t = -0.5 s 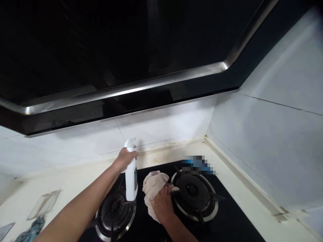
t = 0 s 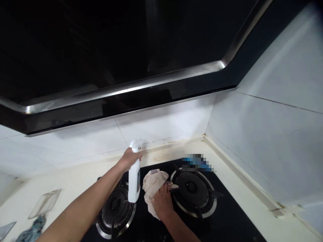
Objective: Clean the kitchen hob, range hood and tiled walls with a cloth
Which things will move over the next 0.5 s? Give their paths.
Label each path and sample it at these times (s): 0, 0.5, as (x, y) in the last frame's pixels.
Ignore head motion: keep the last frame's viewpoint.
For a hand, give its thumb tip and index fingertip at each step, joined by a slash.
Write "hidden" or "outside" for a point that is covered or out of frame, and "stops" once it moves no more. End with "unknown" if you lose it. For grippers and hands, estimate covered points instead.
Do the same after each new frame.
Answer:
white spray bottle: (134, 175) (137, 185)
left hand: (141, 157)/(141, 151) (148, 167)/(149, 162)

